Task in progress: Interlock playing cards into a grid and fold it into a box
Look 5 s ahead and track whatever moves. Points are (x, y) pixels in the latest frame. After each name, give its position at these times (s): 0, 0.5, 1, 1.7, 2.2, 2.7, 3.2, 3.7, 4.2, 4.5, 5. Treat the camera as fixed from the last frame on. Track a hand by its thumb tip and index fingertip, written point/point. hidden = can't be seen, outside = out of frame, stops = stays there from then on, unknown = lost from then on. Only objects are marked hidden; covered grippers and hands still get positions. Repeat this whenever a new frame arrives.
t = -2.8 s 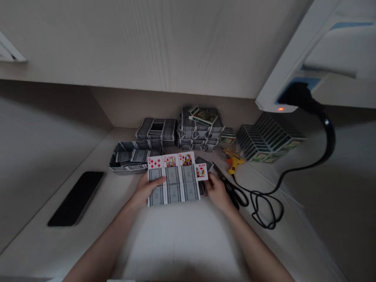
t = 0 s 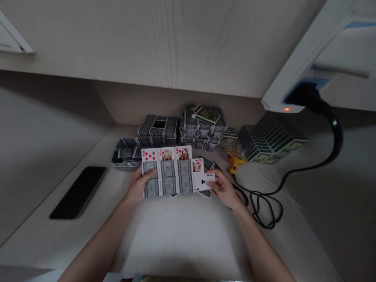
left hand: (157, 170)/(156, 164) (158, 170)/(156, 164) (158, 170)/(155, 164) (160, 171)/(157, 165) (161, 171)/(159, 165) (161, 171)/(160, 164) (161, 174)/(162, 167) (166, 183)/(167, 172) stops
right hand: (206, 182)/(207, 174) (206, 182)/(207, 183) (204, 182)/(204, 182) (203, 184)/(203, 186) (202, 184)/(201, 184) (201, 183)/(203, 184) (205, 179)/(206, 180) (207, 182)/(207, 183) (204, 182)/(204, 182) (206, 182)/(206, 183) (202, 184)/(204, 186)

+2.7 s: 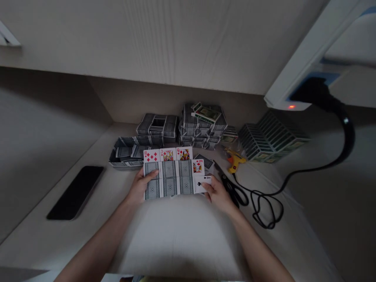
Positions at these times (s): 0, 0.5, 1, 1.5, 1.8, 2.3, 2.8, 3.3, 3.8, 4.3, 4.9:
left hand: (160, 171)/(159, 164) (159, 174)/(161, 166) (165, 183)/(166, 172) (166, 182)/(166, 171) (165, 182)/(166, 171) (167, 183)/(167, 173) (167, 183)/(168, 175) (168, 184)/(169, 176) (164, 182)/(166, 171) stops
right hand: (201, 183)/(202, 183) (205, 179)/(205, 180) (206, 182)/(207, 183) (203, 182)/(204, 182) (205, 182)/(206, 183) (201, 184)/(203, 186) (199, 184)/(198, 180) (199, 184)/(197, 177) (213, 172)/(204, 179) (204, 190)/(196, 178) (202, 190)/(201, 179)

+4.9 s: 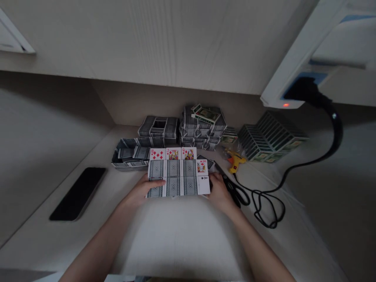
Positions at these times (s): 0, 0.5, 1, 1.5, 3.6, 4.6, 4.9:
woven playing card grid: (173, 175) (174, 174) (175, 176) (176, 184) hidden (180, 198) (172, 174)
ace of clubs card: (203, 185) (202, 185) (202, 188) (201, 205) hidden (186, 161) (166, 144)
two of clubs card: hidden hidden hidden (213, 182) (197, 196) (202, 190) (212, 174)
right hand: (203, 190)/(202, 179) (207, 181)/(205, 177) (208, 177)/(207, 175) (218, 173)/(218, 174) (197, 190)/(198, 191) (202, 183)/(203, 184) (215, 171)/(214, 175)

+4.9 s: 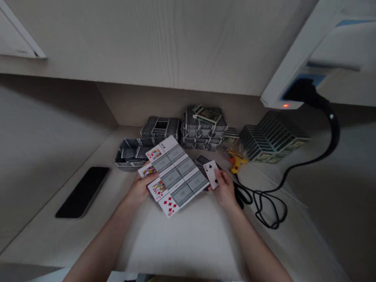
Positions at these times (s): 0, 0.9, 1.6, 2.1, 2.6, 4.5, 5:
woven playing card grid: (174, 174) (169, 167) (169, 170) (170, 171) (171, 174) (154, 162) (155, 167)
ace of clubs card: (168, 144) (157, 139) (162, 142) (164, 144) (167, 145) (154, 133) (153, 138)
two of clubs card: (213, 174) (203, 180) (202, 186) (201, 186) (203, 187) (186, 172) (187, 176)
right hand: (216, 171)/(215, 175) (204, 180)/(202, 181) (200, 184)/(200, 185) (199, 181)/(199, 183) (199, 179)/(199, 181) (183, 167)/(182, 169) (184, 169)/(184, 172)

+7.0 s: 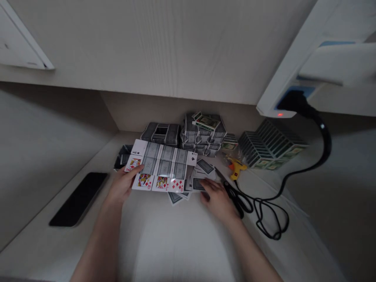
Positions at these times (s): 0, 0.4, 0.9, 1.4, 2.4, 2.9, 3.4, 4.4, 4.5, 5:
woven playing card grid: (164, 166) (164, 167) (165, 169) (163, 169) (166, 169) (167, 170) (169, 174) stops
ace of clubs card: (139, 147) (141, 147) (143, 148) (142, 148) (145, 149) (147, 149) (151, 149) stops
two of clubs card: (192, 159) (192, 161) (193, 164) (196, 163) (198, 162) (200, 165) (201, 171) (203, 175) (202, 175) (203, 170)
three of clubs card: (199, 184) (199, 185) (202, 184) (211, 184) (208, 183) (205, 185) (201, 191) (199, 194) (199, 194) (202, 189)
right hand: (205, 193)/(199, 182) (201, 192)/(200, 179) (206, 188)/(206, 180) (212, 182)/(214, 182) (208, 185)/(207, 181) (206, 185)/(205, 184) (201, 190)/(199, 190) (199, 194)/(197, 192) (199, 194)/(197, 193) (203, 191)/(203, 189)

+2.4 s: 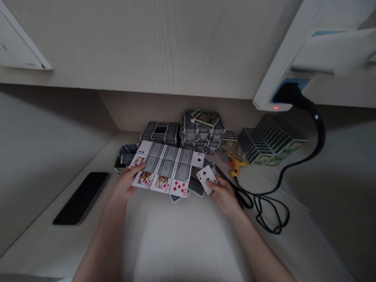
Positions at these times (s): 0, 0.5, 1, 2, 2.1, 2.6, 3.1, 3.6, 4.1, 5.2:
woven playing card grid: (166, 167) (167, 168) (169, 172) (167, 174) (168, 174) (168, 171) (171, 172) stops
two of clubs card: (197, 160) (199, 162) (201, 168) (202, 172) (202, 172) (202, 168) (202, 166) (205, 166) stops
three of clubs card: (207, 179) (204, 182) (201, 187) (199, 191) (199, 191) (202, 186) (203, 183) stops
left hand: (148, 166)/(148, 161) (149, 167)/(149, 161) (151, 168)/(151, 163) (150, 168)/(151, 163) (151, 168)/(151, 163) (151, 167)/(151, 162) (159, 175)/(158, 166) stops
right hand: (207, 182)/(206, 178) (205, 182)/(204, 181) (200, 186)/(199, 187) (199, 191)/(197, 190) (199, 191)/(197, 190) (203, 187)/(203, 186) (205, 183)/(205, 183) stops

